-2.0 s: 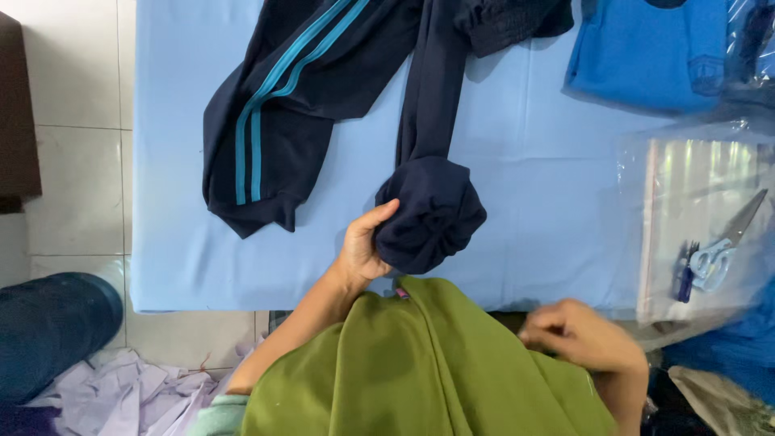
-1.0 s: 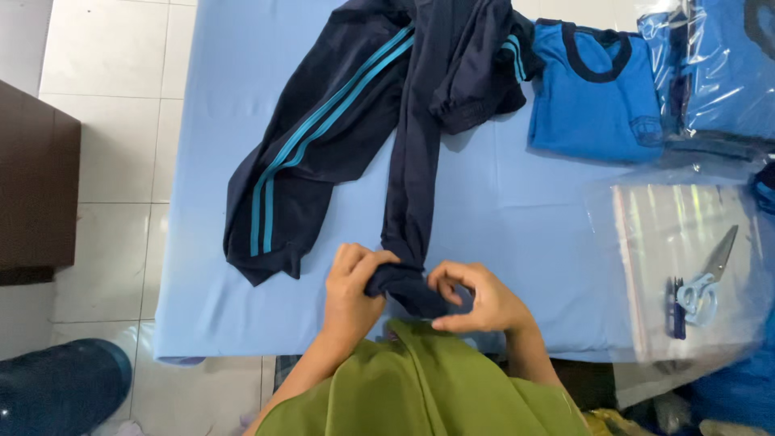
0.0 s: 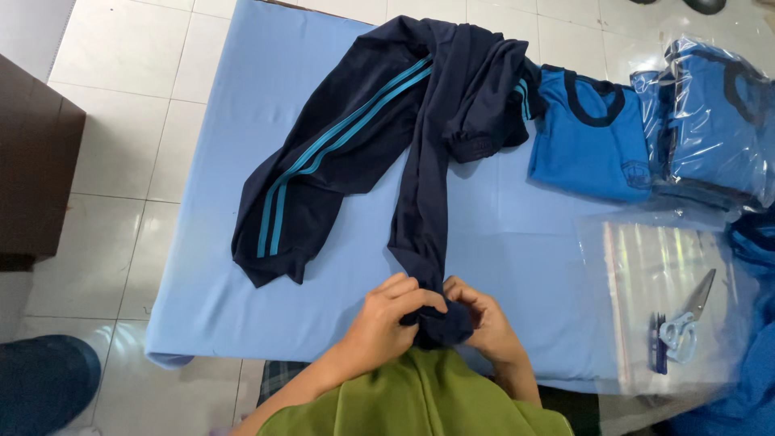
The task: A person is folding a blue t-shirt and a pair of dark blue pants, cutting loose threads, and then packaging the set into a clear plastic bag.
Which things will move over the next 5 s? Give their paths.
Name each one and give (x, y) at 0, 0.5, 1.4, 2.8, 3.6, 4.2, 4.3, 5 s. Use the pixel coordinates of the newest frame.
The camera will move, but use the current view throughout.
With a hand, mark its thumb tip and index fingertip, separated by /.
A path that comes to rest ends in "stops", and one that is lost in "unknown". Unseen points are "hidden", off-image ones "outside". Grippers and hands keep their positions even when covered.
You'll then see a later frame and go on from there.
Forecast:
dark blue pants with light blue stripes: (424, 131) (437, 127) (432, 123) (418, 124) (417, 143) (428, 142) (429, 144) (427, 153)
left hand: (399, 326)/(441, 316) (463, 337)/(459, 278) (404, 284)/(407, 296) (347, 297)/(329, 280) (374, 308)/(378, 313) (394, 306)/(391, 299) (369, 276)/(383, 270) (322, 266)/(373, 265)
right hand: (444, 331)/(452, 321) (493, 292)/(508, 322) (433, 315)/(459, 297) (632, 306)/(670, 260) (422, 299)/(425, 292) (451, 260)/(435, 250) (442, 265)/(430, 259) (438, 275)/(400, 262)

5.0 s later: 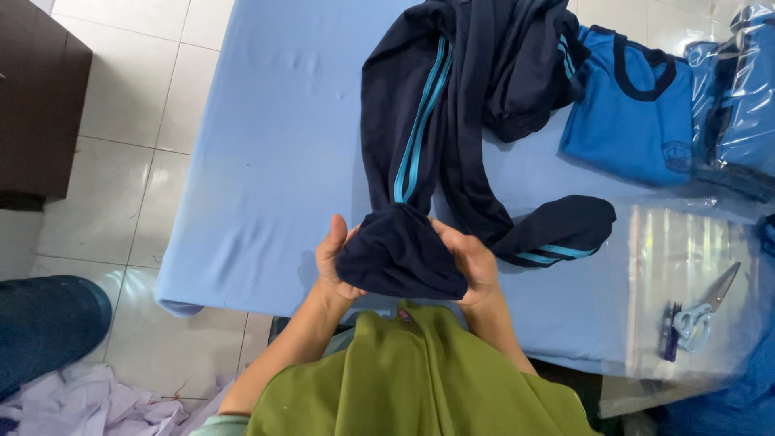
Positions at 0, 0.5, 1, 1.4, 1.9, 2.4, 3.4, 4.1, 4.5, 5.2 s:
dark blue pants with light blue stripes: (460, 109) (461, 111) (459, 114) (461, 115) (461, 119) (448, 125) (454, 143) (445, 131) (406, 163) (443, 138)
left hand: (337, 224)/(391, 227) (403, 268)/(414, 238) (381, 216)/(409, 227) (380, 203)/(398, 209) (386, 202)/(400, 220) (419, 288)/(407, 260) (140, 340)/(111, 318) (335, 310)/(336, 313) (364, 303)/(336, 238) (375, 288)/(389, 256)
right hand: (459, 241)/(419, 225) (474, 234)/(446, 218) (480, 235)/(450, 229) (434, 252)/(426, 228) (459, 238)/(436, 239) (451, 242)/(423, 234) (451, 252)/(427, 231) (458, 240)/(437, 220) (469, 250)/(425, 225) (482, 253)/(457, 217)

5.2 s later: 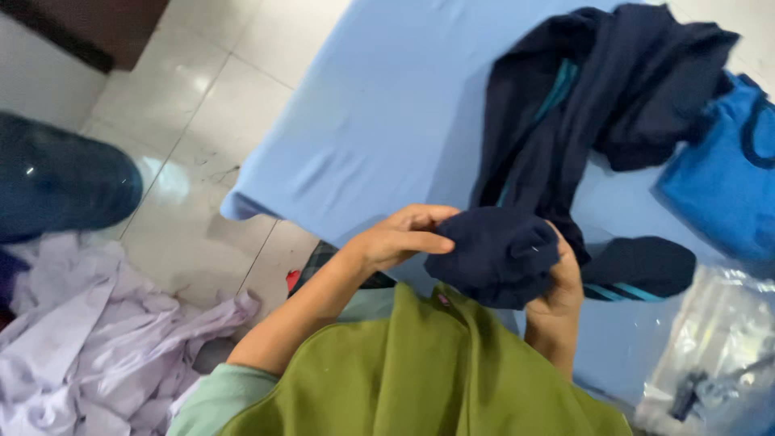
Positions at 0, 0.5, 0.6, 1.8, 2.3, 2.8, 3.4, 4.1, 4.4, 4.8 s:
dark blue pants with light blue stripes: (575, 133) (588, 139) (585, 139) (582, 140) (587, 129) (621, 131) (626, 137) (527, 115) (569, 105) (565, 165)
left hand: (454, 257)/(475, 232) (480, 254)/(496, 243) (484, 246)/(495, 225) (384, 221)/(381, 223) (391, 245)/(397, 240) (476, 322)/(478, 297) (461, 228)/(469, 236) (135, 114)/(174, 149) (145, 141)/(164, 107) (538, 262)/(533, 211)
right hand: (563, 259)/(545, 218) (568, 296)/(533, 242) (535, 293)/(521, 239) (514, 270)/(530, 259) (514, 273)/(481, 249) (535, 283)/(563, 294) (577, 286)/(582, 296) (630, 219)/(660, 244) (640, 148)/(658, 158) (503, 286)/(496, 285)

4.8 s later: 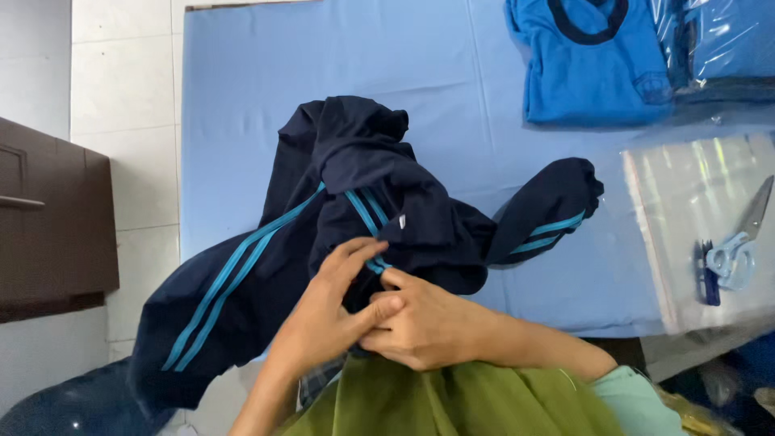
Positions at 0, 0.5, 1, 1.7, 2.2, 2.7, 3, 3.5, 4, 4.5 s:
dark blue pants with light blue stripes: (369, 212) (368, 225) (364, 232) (368, 219) (358, 221) (357, 230) (356, 235) (361, 232) (367, 228) (373, 233)
left hand: (393, 307)/(377, 258) (343, 278)/(358, 266) (271, 256)/(312, 245) (334, 278)/(353, 268) (327, 281)/(350, 267) (317, 320)/(332, 278) (305, 284)/(329, 259) (337, 280)/(365, 278) (322, 277)/(366, 271) (314, 287)/(355, 272)
right hand: (374, 348)/(375, 346) (448, 267)/(442, 250) (463, 247)/(459, 262) (463, 216)/(464, 207) (381, 288)/(389, 267) (430, 267)/(434, 267) (444, 260)/(445, 267) (403, 200)/(399, 206) (362, 302)/(360, 280) (448, 304)/(447, 316)

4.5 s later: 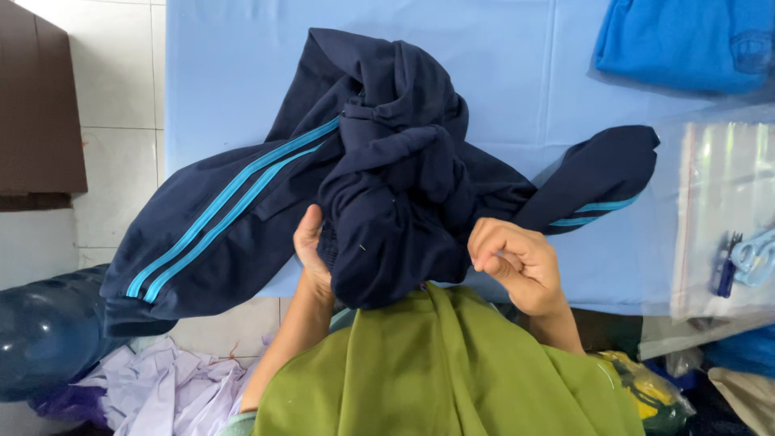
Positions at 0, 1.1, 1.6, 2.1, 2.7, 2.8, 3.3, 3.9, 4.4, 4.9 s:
dark blue pants with light blue stripes: (387, 170) (366, 166) (366, 166) (366, 166) (366, 166) (366, 166) (360, 163) (359, 159) stops
small dark thread snips: (728, 265) (735, 246) (451, 277) (418, 178) (418, 214) (391, 216) (417, 144) (408, 175) (409, 140) (403, 177)
left hand: (313, 221)/(361, 210) (354, 276)/(321, 255) (332, 253)/(331, 255) (168, 326)/(173, 345) (313, 249)/(311, 247) (312, 254)/(314, 252) (287, 281)/(288, 291) (313, 275)/(311, 272) (350, 239)/(311, 159) (355, 244)/(308, 157)
right hand: (487, 268)/(477, 278) (742, 253)/(753, 246) (431, 275)/(435, 248) (396, 172)/(375, 160) (399, 193)/(376, 186) (390, 185)/(361, 184) (396, 143)/(381, 133) (398, 163)/(399, 160) (417, 135)/(401, 133) (389, 179)/(399, 167)

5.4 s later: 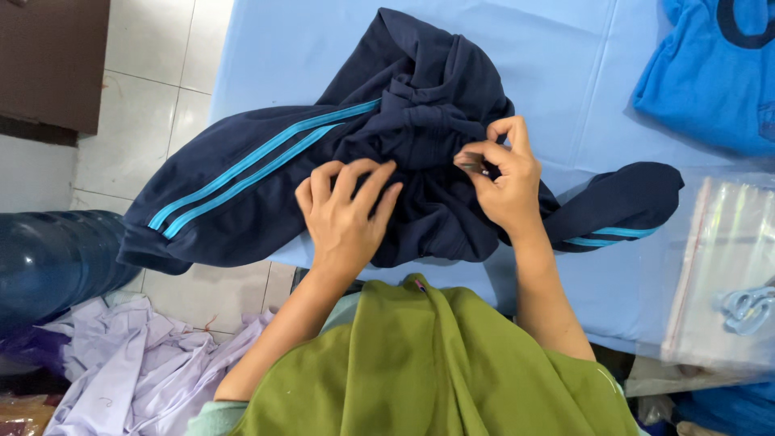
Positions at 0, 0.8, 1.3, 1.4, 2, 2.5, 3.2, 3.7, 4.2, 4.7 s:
small dark thread snips: (477, 165) (477, 168) (478, 169) (495, 163) (360, 302) (431, 174) (420, 187) (421, 187) (425, 190) hidden
left hand: (394, 187)/(390, 174) (377, 189)/(374, 175) (372, 179)/(374, 184) (366, 182)/(367, 187) (142, 247)/(172, 249) (347, 235)/(322, 211) (349, 216)/(343, 206) (321, 235)/(320, 231) (326, 222)/(333, 229) (270, 354)/(257, 345)
right hand: (461, 158)/(462, 164) (450, 170)/(468, 161) (456, 164)/(468, 168) (461, 167)/(467, 169) (344, 313)/(315, 315) (411, 164)/(397, 181) (405, 175)/(396, 188) (407, 176)/(398, 189) (407, 178)/(398, 189) (422, 196)/(414, 215)

